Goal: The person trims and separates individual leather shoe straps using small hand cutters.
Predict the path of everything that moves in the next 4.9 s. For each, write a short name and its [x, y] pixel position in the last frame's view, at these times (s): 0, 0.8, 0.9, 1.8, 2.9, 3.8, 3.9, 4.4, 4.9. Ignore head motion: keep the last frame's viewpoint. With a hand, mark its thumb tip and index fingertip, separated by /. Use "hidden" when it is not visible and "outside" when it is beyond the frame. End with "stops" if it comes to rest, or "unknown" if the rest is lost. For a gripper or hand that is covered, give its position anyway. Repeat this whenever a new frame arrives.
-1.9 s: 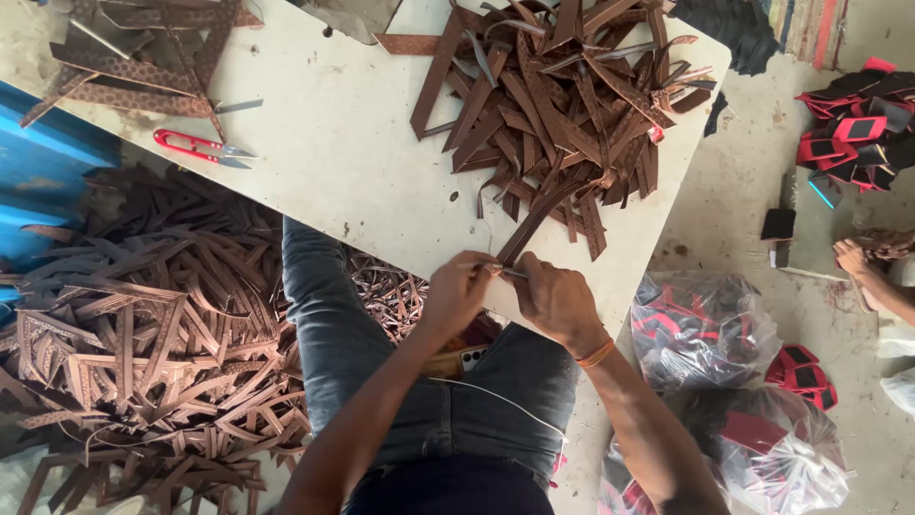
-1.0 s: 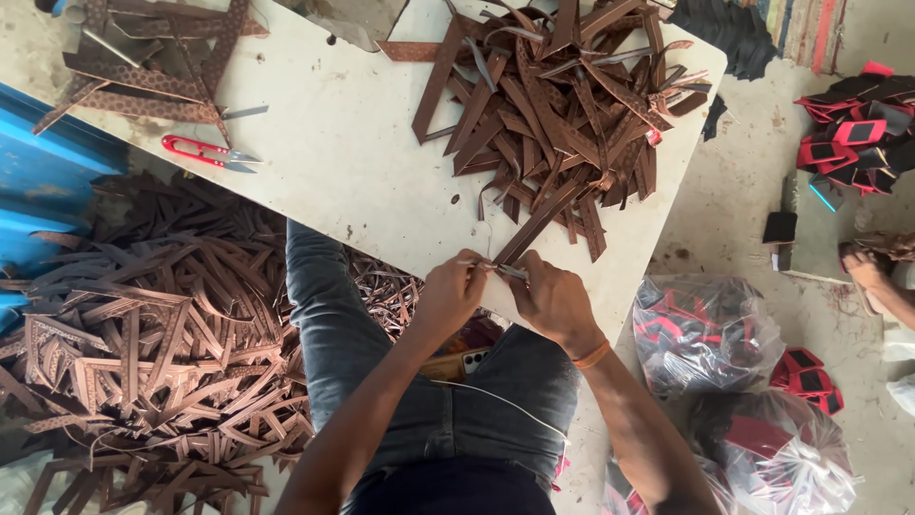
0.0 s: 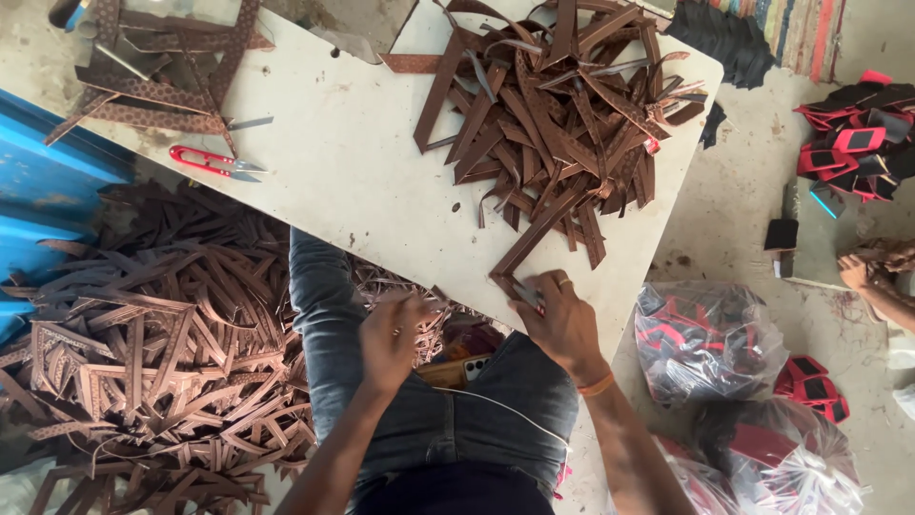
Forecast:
small metal hand cutter: [528, 296] [615, 187] [615, 175] [638, 311] [667, 324] [536, 305] [550, 303] [527, 298] [520, 301]
brown V-shaped leather strap: [522, 249] [256, 311] [242, 286] hidden hidden hidden hidden hidden hidden
brown V-shaped leather strap: hidden hidden hidden [614, 262] [525, 260] [528, 262] [527, 262] [526, 258] [525, 255]
left hand: [412, 303]/[422, 300] [245, 332]/[269, 315] [251, 331]/[268, 324] [489, 324]/[504, 320] [504, 316]/[515, 300] [508, 300]/[507, 285] [509, 293]/[506, 286] [505, 286]/[500, 288] [509, 307]/[506, 294]
right hand: [512, 302]/[529, 284] [594, 190]/[607, 179] [605, 169]/[622, 147] [619, 283]/[619, 282] [654, 306]/[653, 306] [515, 299]/[518, 292] [527, 303]/[535, 288] [524, 299]/[531, 291] [517, 300]/[523, 294]

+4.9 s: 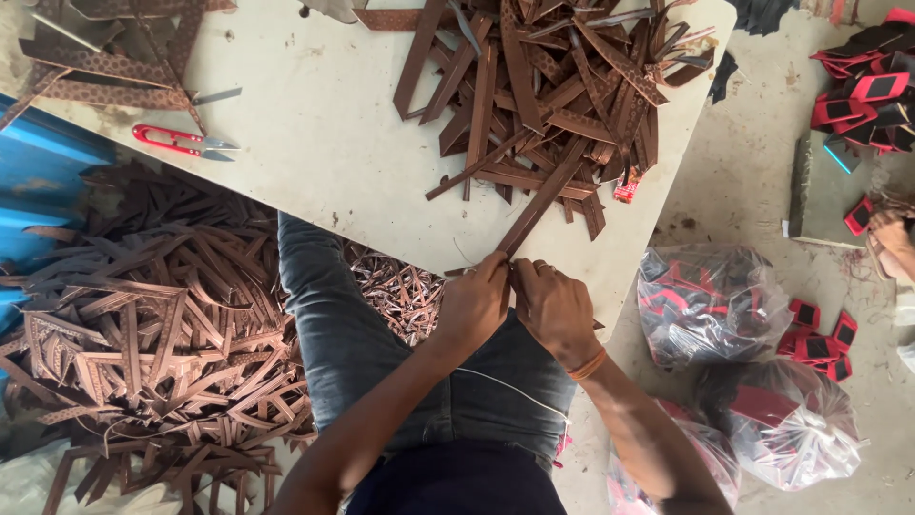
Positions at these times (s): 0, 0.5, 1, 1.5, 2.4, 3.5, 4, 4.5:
left hand: [506, 283]/[502, 270] [498, 268]/[499, 263] [494, 267]/[492, 264] [489, 263]/[489, 261] [491, 276]/[490, 266] [485, 259]/[486, 257] [481, 259]/[477, 254] [479, 268]/[475, 262]

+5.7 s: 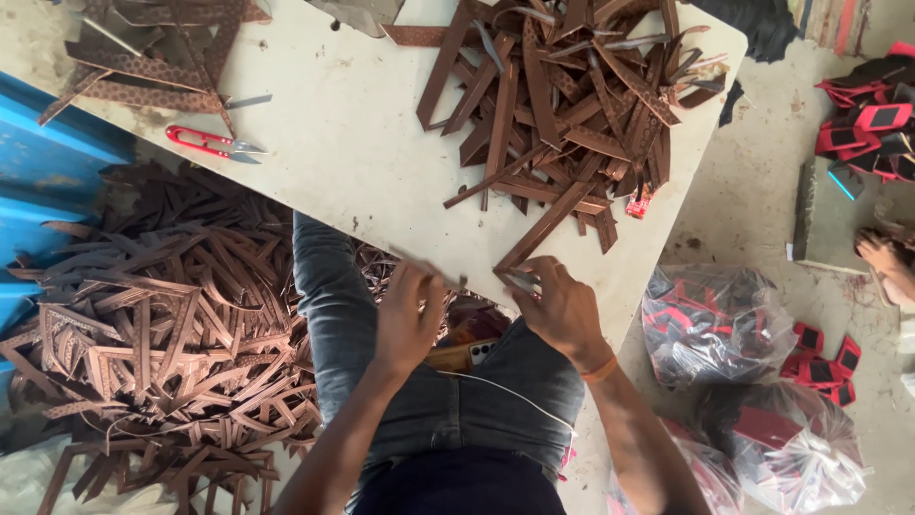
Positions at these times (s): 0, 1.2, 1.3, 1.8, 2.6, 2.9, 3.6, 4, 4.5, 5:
small metal hand cutter: [523, 283] [547, 306] [540, 312] [558, 273] [523, 275] [517, 272] stops
left hand: [435, 277]/[436, 277] [454, 291]/[451, 276] [488, 277]/[486, 257] [504, 281]/[505, 260] [497, 270]/[496, 264] [497, 269]/[496, 266] [489, 266]/[492, 261] [492, 288]/[500, 269] [487, 269]/[491, 260] [485, 265]/[487, 262]
right hand: [511, 288]/[526, 265] [541, 295]/[544, 287] [534, 310]/[539, 290] [555, 265]/[556, 258] [523, 278]/[527, 268] [514, 277]/[523, 273] stops

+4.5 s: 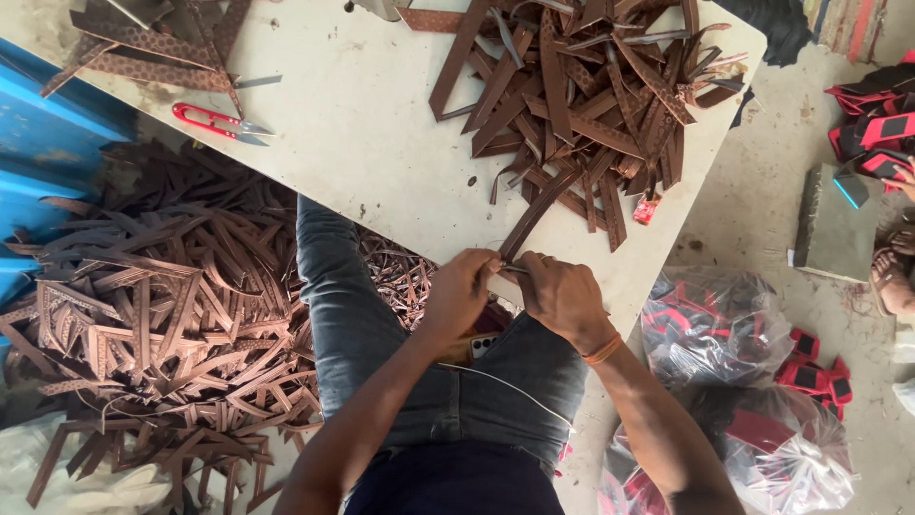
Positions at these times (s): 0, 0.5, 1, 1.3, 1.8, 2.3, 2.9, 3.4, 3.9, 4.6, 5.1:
small metal hand cutter: [516, 269] [517, 267] [517, 272] [508, 266] [508, 262] [507, 263] [514, 261] [508, 320] [582, 303] [678, 280] [646, 287]
brown V-shaped leather strap: [518, 235] [519, 234] [517, 238] [518, 236] [518, 233] [519, 234] [519, 234] [508, 277] [460, 294] [245, 319] hidden
left hand: [489, 264]/[494, 255] [488, 260]/[490, 257] [484, 262]/[483, 257] [479, 254]/[479, 259] [476, 258]/[480, 264] [469, 254]/[479, 261] [465, 255]/[481, 259] [456, 310]/[459, 308] [421, 302]/[431, 311] [224, 318]/[236, 318] [388, 262]/[395, 254]
right hand: [514, 271]/[530, 273] [514, 267]/[532, 268] [516, 277]/[526, 267] [512, 270]/[524, 271] [515, 265]/[523, 264] [505, 268]/[518, 264] [505, 266]/[516, 264] [497, 320]/[513, 317] [468, 345]/[470, 329] [666, 259]/[684, 241] [630, 277]/[652, 262]

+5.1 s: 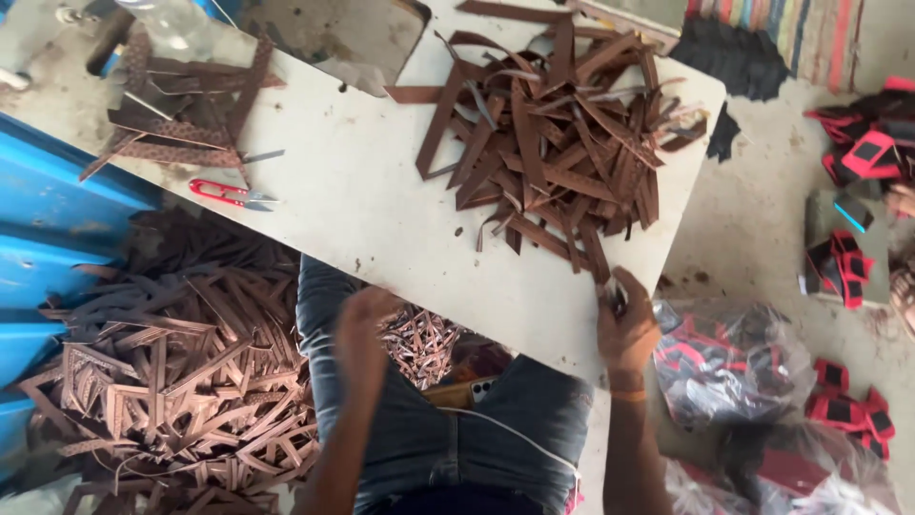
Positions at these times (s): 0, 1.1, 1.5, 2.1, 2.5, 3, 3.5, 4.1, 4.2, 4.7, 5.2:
small metal hand cutter: [618, 298] [578, 337] [514, 362] [545, 320] [545, 302] [526, 308] [509, 302] [502, 298] stops
brown V-shaped leather strap: [596, 257] [530, 319] [507, 286] [505, 320] [491, 269] [509, 273] [509, 266] stops
left hand: [376, 297]/[384, 291] [492, 327]/[499, 306] [502, 301]/[495, 283] [496, 307]/[496, 296] [487, 303]/[484, 294] [494, 313]/[495, 292] [494, 285]/[488, 287] [490, 308]/[489, 291] [491, 296]/[485, 291] [492, 287]/[485, 289] [484, 286]/[483, 286]
right hand: [602, 289]/[619, 273] [546, 331]/[547, 321] [502, 358]/[489, 361] [531, 318]/[533, 292] [526, 295]/[532, 287] [500, 306]/[502, 294] [511, 307]/[513, 292] [503, 301]/[513, 302] [500, 300]/[507, 298] [500, 301]/[514, 303] [502, 300]/[507, 293]

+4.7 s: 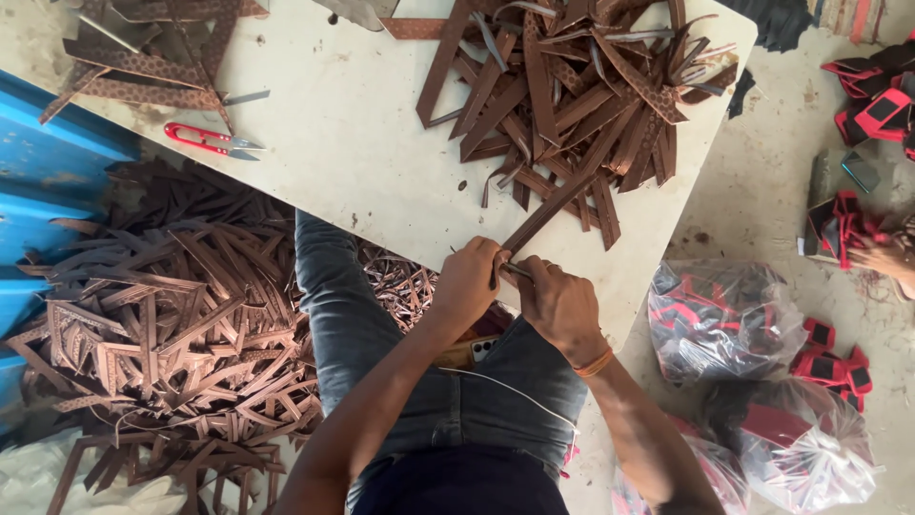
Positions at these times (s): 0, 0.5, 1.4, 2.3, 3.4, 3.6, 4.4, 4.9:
small metal hand cutter: [518, 270] [515, 268] [517, 270] [516, 266] [507, 267] [506, 266] [501, 264] [498, 267]
left hand: [504, 257]/[497, 258] [496, 255]/[495, 255] [489, 246]/[491, 255] [488, 254]/[485, 256] [477, 240]/[478, 255] [478, 242]/[477, 255] [469, 247]/[471, 257] [458, 249]/[466, 260]
right hand: [514, 273]/[528, 275] [517, 272]/[522, 265] [515, 276]/[530, 269] [515, 271]/[525, 265] [504, 273]/[521, 264] [508, 271]/[523, 269] [502, 270]/[517, 261] [499, 275]/[508, 263]

